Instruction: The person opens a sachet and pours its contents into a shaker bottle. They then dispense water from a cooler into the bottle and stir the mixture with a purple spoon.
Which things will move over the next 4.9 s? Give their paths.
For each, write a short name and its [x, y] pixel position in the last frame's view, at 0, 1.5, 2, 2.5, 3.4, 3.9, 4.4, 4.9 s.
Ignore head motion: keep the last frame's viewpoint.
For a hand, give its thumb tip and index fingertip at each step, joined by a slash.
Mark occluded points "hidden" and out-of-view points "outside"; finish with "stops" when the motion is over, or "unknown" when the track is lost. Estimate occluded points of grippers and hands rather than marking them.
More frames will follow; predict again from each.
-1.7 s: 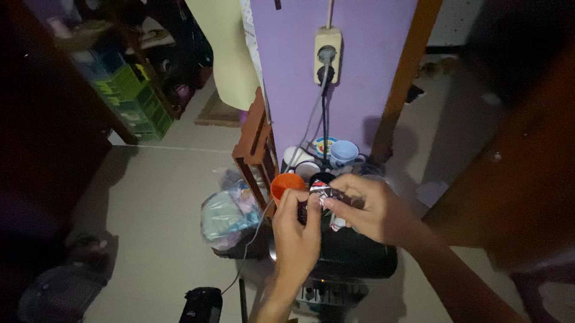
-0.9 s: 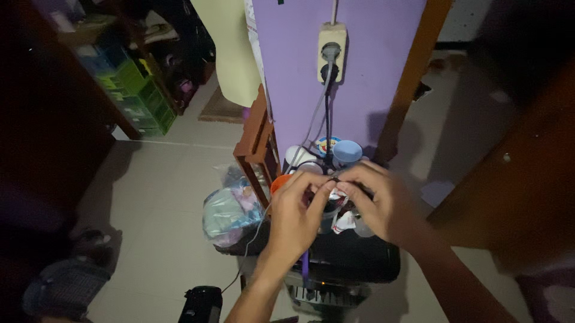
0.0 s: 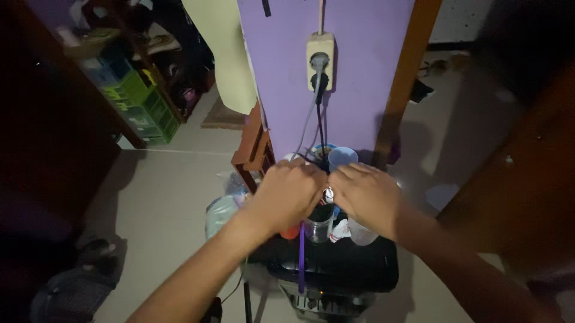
dark foil sachet: [328, 194] hidden hidden hidden [333, 159] [338, 164] [347, 169] [338, 173]
left hand: [324, 187]/[314, 187] [346, 171]/[337, 164] unknown
right hand: [334, 194]/[341, 188] [357, 168]/[350, 165] [359, 192]/[352, 191] [363, 188]/[358, 188] [338, 139]/[325, 141] [340, 142]/[330, 146] [353, 147]/[340, 148] [324, 188]/[331, 148]

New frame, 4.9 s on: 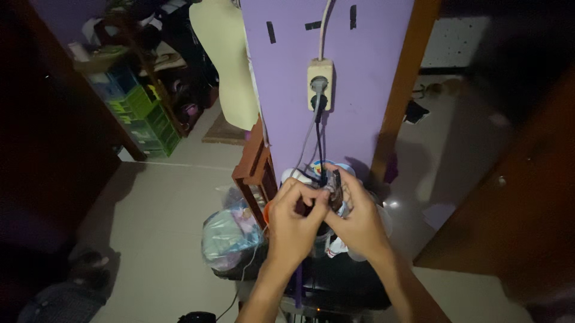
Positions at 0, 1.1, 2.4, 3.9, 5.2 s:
dark foil sachet: [334, 191] [342, 214] [337, 210] [330, 204] [317, 203]
left hand: [325, 194]/[317, 197] [327, 222]/[335, 209] [318, 212]/[323, 203] [330, 237]/[308, 200] [328, 233]/[305, 199]
right hand: [320, 205]/[328, 167] [328, 221]/[326, 195] [332, 225]/[328, 205] [338, 216]/[327, 202] [318, 214]/[314, 196]

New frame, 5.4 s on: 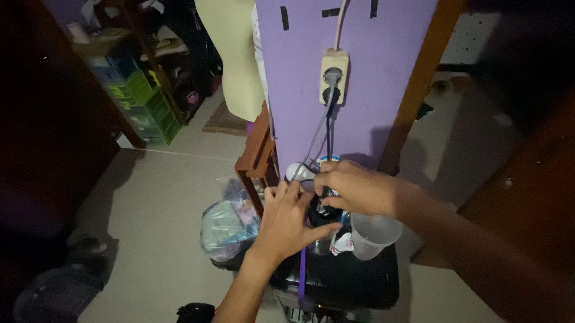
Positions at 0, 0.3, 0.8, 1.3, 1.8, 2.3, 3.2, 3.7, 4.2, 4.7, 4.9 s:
dark foil sachet: [326, 200] [327, 203] [329, 201] [327, 202] [325, 201] [327, 201] [345, 197] [338, 199] [328, 199] [327, 216] [321, 220]
left hand: [339, 230]/[316, 197] [336, 231]/[313, 197] [338, 231]/[312, 197] [336, 231]/[311, 198] [336, 233]/[309, 198] [331, 235]/[308, 197] [297, 173]/[303, 164] [331, 191]/[335, 180] [324, 193]/[325, 170] [325, 211]/[328, 189] [322, 214]/[325, 193]
right hand: [325, 208]/[323, 195] [330, 211]/[320, 199] [334, 214]/[318, 194] [328, 215]/[326, 202] [323, 212]/[321, 200] [325, 208]/[321, 198] [355, 200]/[347, 192] [347, 201]/[339, 191] [359, 230]/[354, 209] [337, 260]/[339, 255] [333, 252]/[333, 248]

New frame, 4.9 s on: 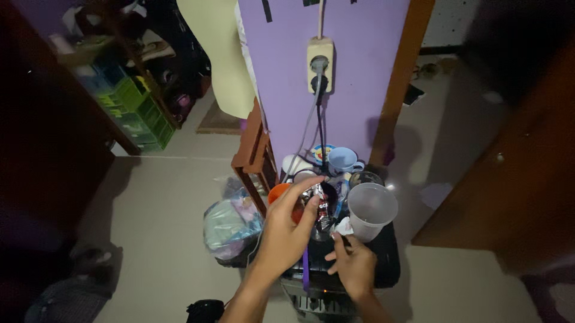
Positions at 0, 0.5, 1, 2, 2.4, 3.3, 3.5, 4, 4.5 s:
dark foil sachet: [318, 203] [316, 207] [284, 184] [268, 171] [291, 166] [281, 174] stops
white and red sachet: [343, 229] [342, 230] [353, 217] [329, 173] [325, 171] [320, 162] [321, 156] [318, 160] [319, 161]
left hand: [318, 197]/[319, 177] [314, 200]/[316, 181] [285, 180]/[290, 165] [273, 168]/[283, 158] [292, 167]/[306, 160] [287, 180]/[297, 177] [286, 181]/[296, 175] [288, 179]/[298, 174] [286, 183]/[297, 179]
right hand: [334, 236]/[333, 233] [336, 240]/[337, 240] [356, 238]/[357, 235] [339, 178]/[330, 166] [329, 179]/[319, 171] [321, 184]/[311, 176] [319, 184]/[310, 176] [320, 190]/[310, 186] [319, 185]/[315, 184]

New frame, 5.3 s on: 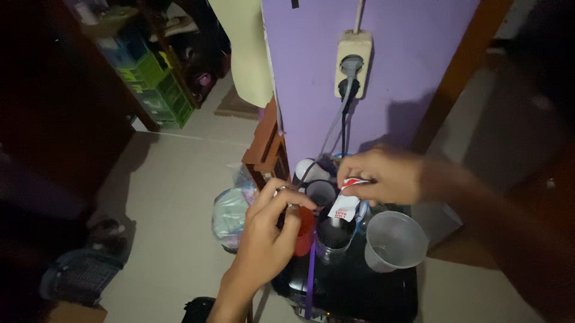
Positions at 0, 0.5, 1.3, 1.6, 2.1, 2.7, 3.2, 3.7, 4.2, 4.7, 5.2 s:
dark foil sachet: [287, 196] [288, 199] [291, 204] [294, 198] [299, 189] [311, 197] [315, 200] [307, 189] [288, 186] [273, 189] [276, 188]
white and red sachet: [347, 200] [350, 198] [353, 186] [352, 187] [364, 181] [358, 198] [359, 209] [344, 207] [342, 204] [348, 199] [352, 180]
left hand: [293, 209]/[307, 207] [295, 213]/[308, 210] [299, 215]/[314, 208] [309, 191]/[323, 183] [323, 211]/[324, 194] [349, 259]/[325, 198] [345, 257]/[325, 205] [346, 249]/[323, 198] [328, 223]/[311, 193] [292, 206]/[303, 191] [286, 190]/[287, 157]
right hand: [345, 194]/[343, 189] [359, 187]/[352, 186] [371, 183]/[366, 181] [367, 189]/[353, 176] [371, 185]/[357, 181] [364, 205]/[353, 200] [364, 212]/[351, 206] [347, 212]/[333, 202] [345, 211]/[332, 199] [348, 201]/[336, 193] [359, 185]/[355, 171]

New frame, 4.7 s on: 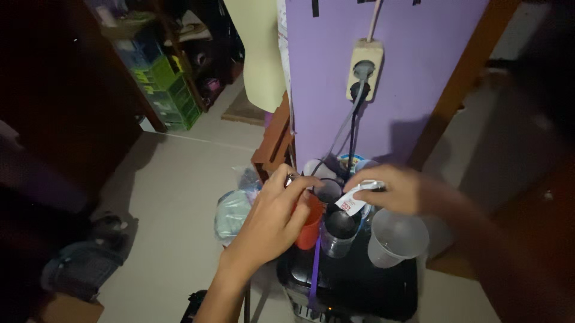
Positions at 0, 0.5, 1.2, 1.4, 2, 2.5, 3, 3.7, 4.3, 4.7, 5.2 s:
dark foil sachet: [289, 181] [292, 181] [314, 197] [337, 232] [397, 258] [373, 276] [368, 276] hidden hidden hidden hidden
white and red sachet: [356, 197] [359, 181] [350, 232] [359, 255] [394, 278] [364, 292] [355, 264] [355, 247] [356, 243] [360, 238] hidden
left hand: [306, 198]/[317, 185] [301, 183]/[303, 153] [323, 197]/[315, 175] [333, 220]/[337, 209] [374, 279]/[358, 239] [354, 245]/[325, 184] [342, 250]/[327, 210] [338, 277]/[325, 250] [345, 279]/[327, 248] [346, 274]/[325, 243] [311, 263]/[314, 255]
right hand: [356, 199]/[345, 192] [366, 186]/[362, 173] [354, 233]/[350, 223] [368, 253]/[363, 248] [398, 272]/[400, 266] [370, 287]/[375, 282] [360, 270]/[370, 269] [356, 253]/[364, 263] [353, 252]/[362, 249] [345, 261]/[360, 247] [325, 246]/[358, 224]

